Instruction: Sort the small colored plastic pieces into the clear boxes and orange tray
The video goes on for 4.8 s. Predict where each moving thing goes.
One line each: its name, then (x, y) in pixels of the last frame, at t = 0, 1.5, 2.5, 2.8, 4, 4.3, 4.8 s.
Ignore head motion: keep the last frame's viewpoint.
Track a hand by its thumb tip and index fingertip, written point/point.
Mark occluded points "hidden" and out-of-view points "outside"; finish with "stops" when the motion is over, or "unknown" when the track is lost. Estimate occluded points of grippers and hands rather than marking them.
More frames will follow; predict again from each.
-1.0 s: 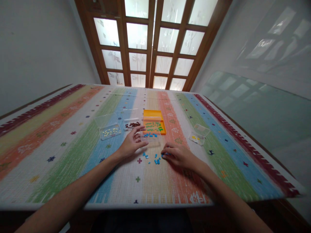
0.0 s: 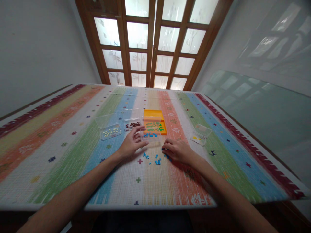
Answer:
right hand: (164, 150)/(163, 151) (159, 140)/(160, 141) (148, 141)/(146, 142) (150, 139)/(149, 139) (152, 154)/(148, 158) (151, 158)/(147, 160) (150, 158)/(145, 156)

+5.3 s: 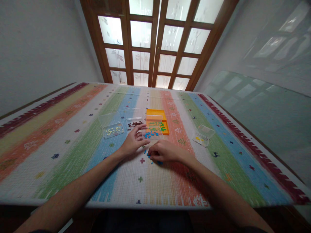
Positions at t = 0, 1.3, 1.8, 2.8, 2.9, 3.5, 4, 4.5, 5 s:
right hand: (154, 158)/(152, 161) (151, 161)/(145, 155) (151, 155)/(149, 158) (152, 154)/(148, 156) (152, 154)/(148, 155) (147, 151)/(144, 153) (153, 151)/(147, 153) (152, 160)/(150, 156) (153, 158)/(151, 157)

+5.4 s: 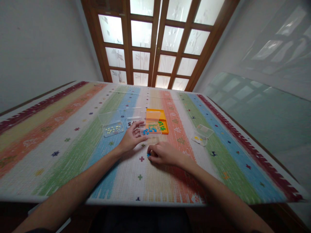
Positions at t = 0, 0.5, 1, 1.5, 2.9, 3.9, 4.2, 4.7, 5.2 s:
right hand: (151, 157)/(150, 156) (153, 155)/(151, 154) (153, 155)/(153, 154) (156, 151)/(155, 148) (160, 137)/(157, 138) (149, 153)/(149, 155) (148, 152)/(150, 153) (147, 153)/(148, 154) (146, 151)/(148, 151)

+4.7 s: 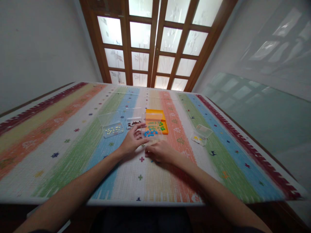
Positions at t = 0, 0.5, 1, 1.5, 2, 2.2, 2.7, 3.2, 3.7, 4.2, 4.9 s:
right hand: (147, 153)/(149, 154) (146, 152)/(149, 151) (146, 153)/(147, 154) (156, 133)/(158, 132) (157, 134)/(156, 131) (157, 136)/(154, 131) (169, 134)/(168, 134) (170, 144)/(169, 146) (162, 134)/(159, 135) (172, 151)/(172, 152) (172, 155)/(170, 156)

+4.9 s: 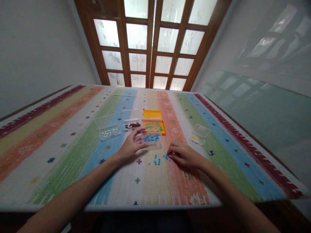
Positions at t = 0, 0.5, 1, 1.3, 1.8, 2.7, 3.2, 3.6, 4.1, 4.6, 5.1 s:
right hand: (170, 156)/(168, 157) (168, 156)/(167, 157) (168, 156)/(164, 158) (169, 157)/(164, 158) (169, 156)/(167, 158) (167, 158)/(165, 158) (167, 157)/(164, 158) (168, 148)/(167, 150) (156, 135)/(155, 135) (154, 137)/(153, 138) (163, 150)/(166, 151)

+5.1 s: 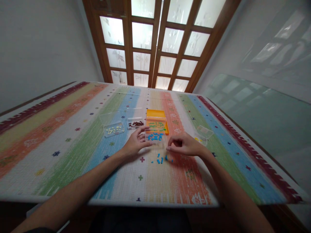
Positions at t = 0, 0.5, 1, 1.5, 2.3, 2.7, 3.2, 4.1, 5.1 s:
right hand: (166, 149)/(169, 150) (168, 162)/(167, 160) (168, 160)/(167, 158) (167, 160)/(165, 159) (168, 160)/(168, 159) (168, 161)/(167, 158) (166, 160)/(168, 157) (166, 140)/(166, 139) (164, 137)/(162, 137)

